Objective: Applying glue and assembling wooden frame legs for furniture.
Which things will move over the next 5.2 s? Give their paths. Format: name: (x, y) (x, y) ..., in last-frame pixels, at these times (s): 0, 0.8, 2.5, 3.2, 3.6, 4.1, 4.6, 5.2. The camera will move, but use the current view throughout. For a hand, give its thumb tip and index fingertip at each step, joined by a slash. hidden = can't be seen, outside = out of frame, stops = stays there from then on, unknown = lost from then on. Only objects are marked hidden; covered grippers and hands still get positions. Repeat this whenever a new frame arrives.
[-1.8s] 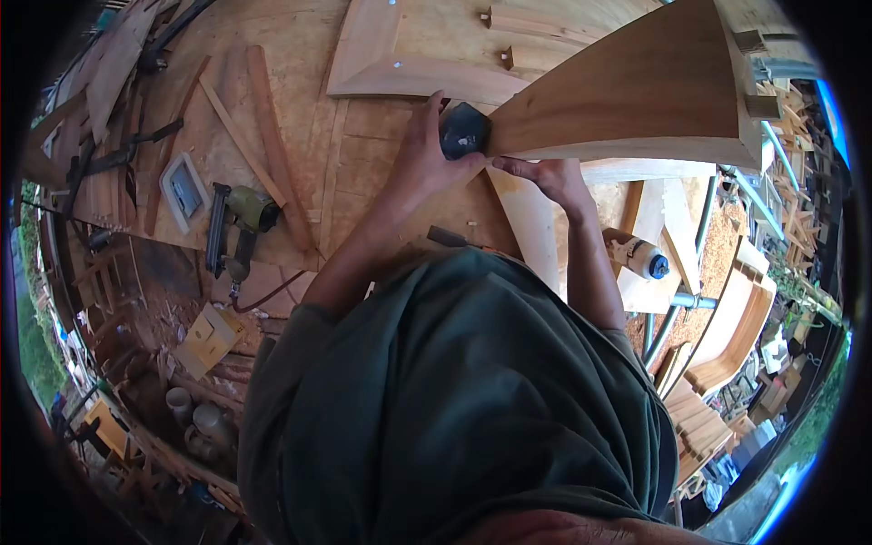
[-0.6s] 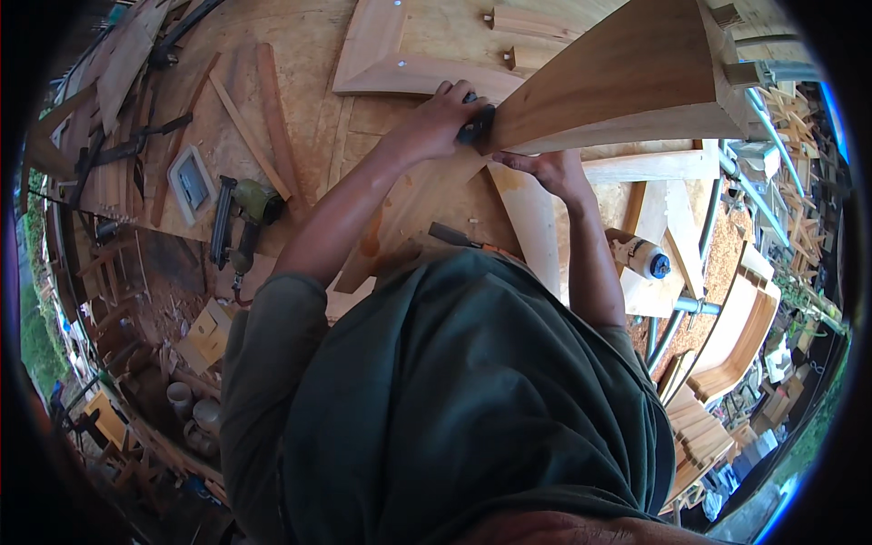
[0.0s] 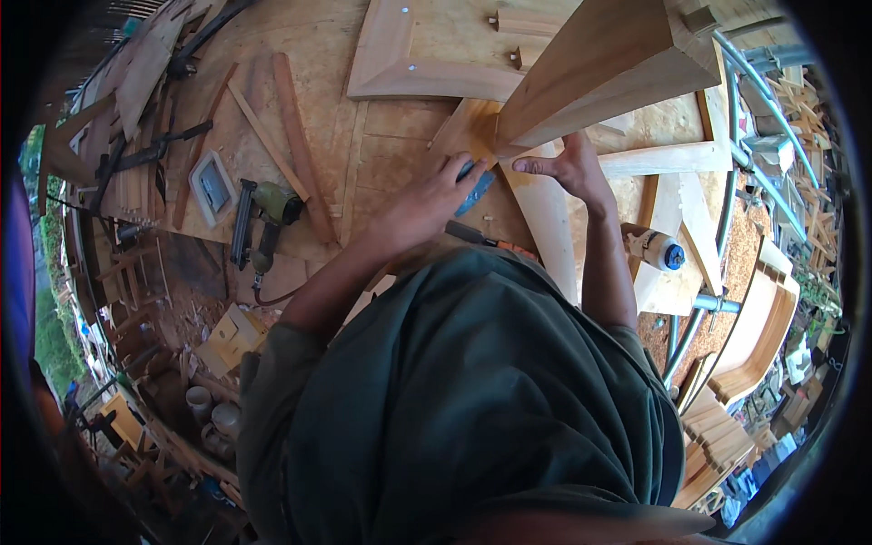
blue sponge block: (474, 187) (556, 80) (592, 181) (557, 212) (557, 212) (557, 212) (555, 206) (527, 124)
left hand: (455, 210)/(482, 169) (484, 151)/(455, 123) (466, 135)/(456, 116) (477, 128)/(478, 100) (476, 130)/(477, 97) (479, 133)/(470, 80) (488, 155)/(447, 37) (442, 191)/(402, 132)
right hand: (516, 165)/(536, 107) (605, 109)/(590, 89) (594, 188)/(598, 161) (528, 150)/(522, 123) (503, 159)/(504, 95) (504, 154)/(500, 99) (546, 225)/(541, 171) (517, 134)/(522, 120)

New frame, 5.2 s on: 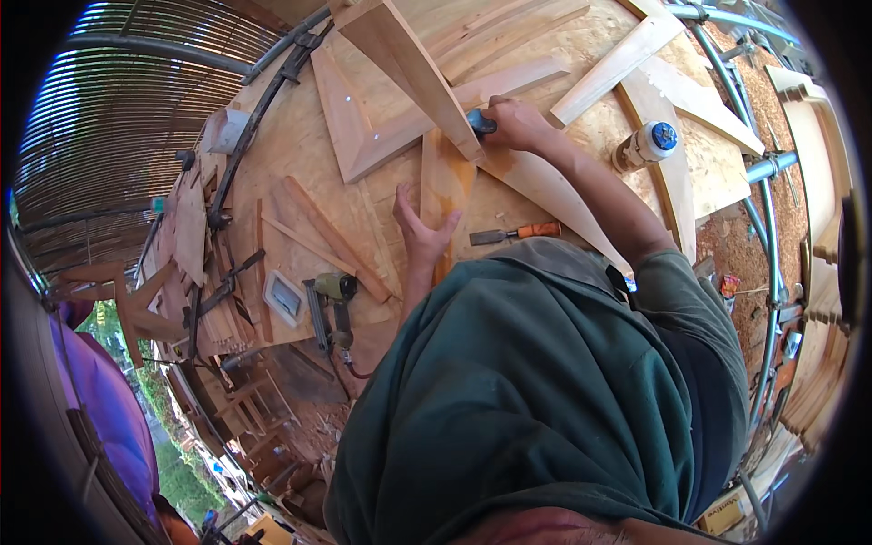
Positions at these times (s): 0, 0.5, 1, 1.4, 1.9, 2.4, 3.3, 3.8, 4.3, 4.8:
blue sponge block: (481, 123) (483, 128) (483, 116) (496, 133) (474, 180) (496, 165) (520, 159) (406, 255) (432, 253) (434, 250)
left hand: (458, 216)/(399, 186) (465, 211)/(420, 177) (466, 207)/(421, 174) (460, 209)/(419, 177) (449, 207)/(420, 174) (447, 205)/(417, 175) (457, 204)/(427, 176) (413, 282)/(377, 264) (424, 287)/(388, 260) (453, 262)/(417, 232)
right hand: (488, 136)/(487, 122) (494, 144)/(497, 135) (474, 116)/(468, 107) (500, 140)/(506, 135) (490, 186)/(473, 165) (509, 161)/(497, 148) (519, 154)/(545, 140) (434, 257)/(410, 229) (468, 252)/(431, 205) (489, 236)/(487, 230)

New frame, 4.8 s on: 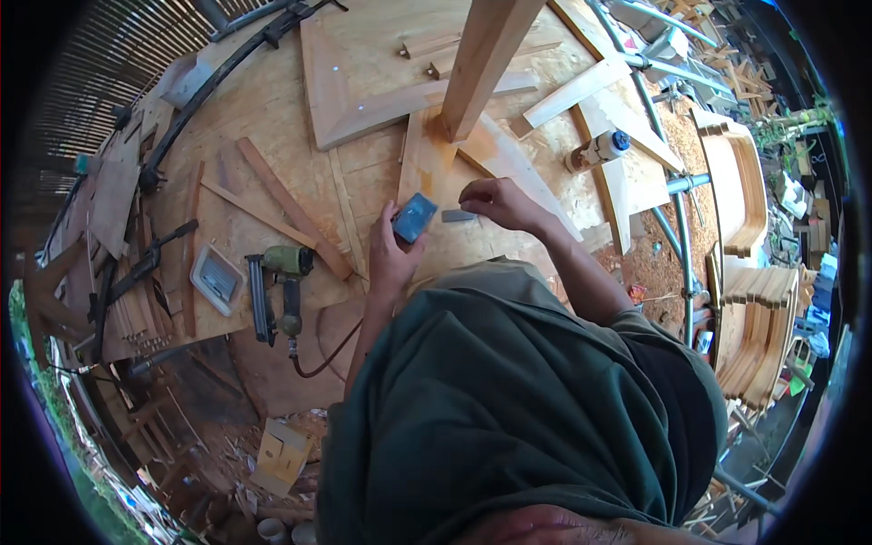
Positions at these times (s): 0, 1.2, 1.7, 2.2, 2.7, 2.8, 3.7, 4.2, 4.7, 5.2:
curved tapered wooden leg: (525, 54) (483, 64) outside outside outside outside (373, 21) (379, 21) (376, 24) (364, 35)
left hand: (423, 237)/(391, 203) (364, 306)/(317, 313) (350, 257)/(303, 258) (363, 238)/(322, 230) (354, 164)/(324, 153) (351, 149)/(320, 140) (356, 134)/(328, 129) stops
right hand: (468, 209)/(465, 205) (517, 67)/(499, 44) (571, 8)/outside unknown

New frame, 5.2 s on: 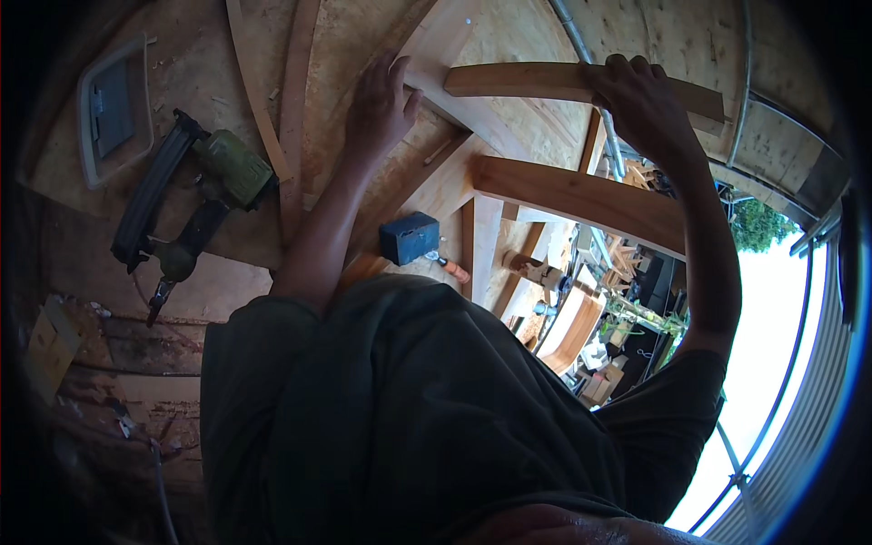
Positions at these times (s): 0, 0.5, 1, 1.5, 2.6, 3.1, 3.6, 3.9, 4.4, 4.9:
curved tapered wooden leg: (578, 82) (581, 66) (577, 60) (577, 80) (597, 86) (579, 87) (500, 83) (509, 92) (518, 86) (528, 91)
right hand: (604, 96)/(588, 73) (584, 84)/(599, 42) (597, 46)/(619, 40) (587, 77)/(591, 61) (581, 81)/(586, 61) (573, 72)/(572, 46) (585, 66)/(583, 53) (571, 68)/(565, 63) (559, 64)/(566, 60) (518, 89)/(547, 62)

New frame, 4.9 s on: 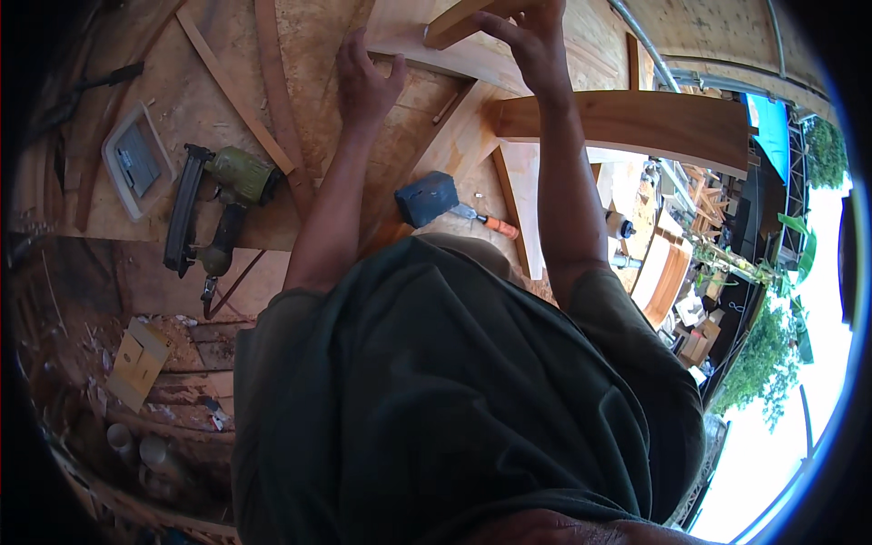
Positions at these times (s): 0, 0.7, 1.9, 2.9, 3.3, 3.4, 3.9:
curved tapered wooden leg: (470, 16) (466, 27) (572, 41) stops
curved tapered wooden leg: hidden (573, 45) (573, 45) (576, 55) (532, 12) outside (767, 178)
left hand: (404, 57)/(370, 27) (400, 62)/(366, 31) (401, 61)/(365, 29) (286, 285)/(268, 262) (312, 317)/(272, 312) (305, 314)/(267, 310) (232, 318)/(187, 322)
right hand: (485, 21)/outside (438, 48)/(452, 25) (427, 112)/(481, 54) (546, 55)/(559, 29) (569, 28)/(580, 16) (607, 31)/(619, 24) (807, 209)/(802, 235)

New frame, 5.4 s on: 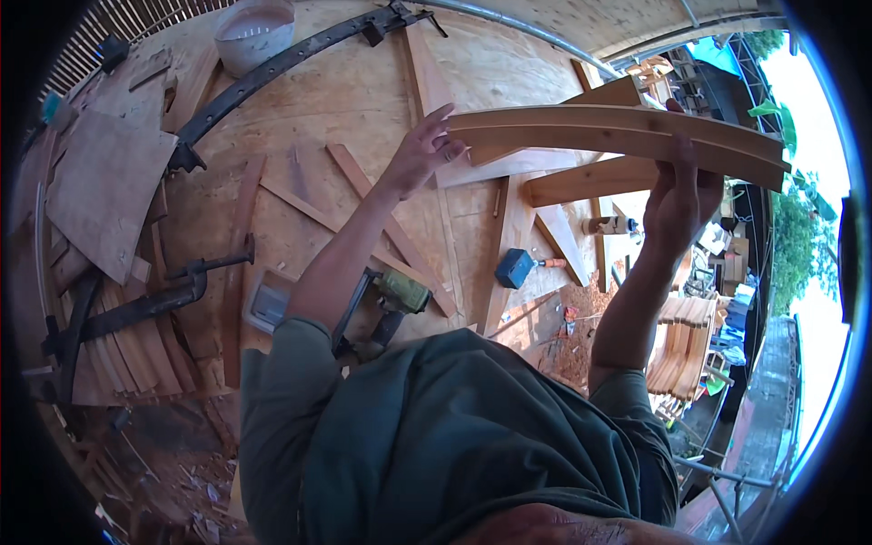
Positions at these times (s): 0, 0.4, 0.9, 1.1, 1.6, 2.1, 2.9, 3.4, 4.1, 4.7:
curved tapered wooden leg: (620, 132) (561, 70) (564, 64) (574, 23) outside (557, 20) (552, 56) (550, 54) (545, 58) (515, 85)
left hand: (459, 144)/(447, 110) (423, 136)/(408, 102) stops
right hand: (678, 135)/(690, 114) (558, 47)/(580, 45) (558, 38)/(582, 33) (540, 17)/outside (471, 9)/(465, 4) (500, 76)/(503, 72) (491, 90)/(495, 86) (493, 93)/(490, 88) (483, 95)/(473, 81) (524, 76)/(522, 69)

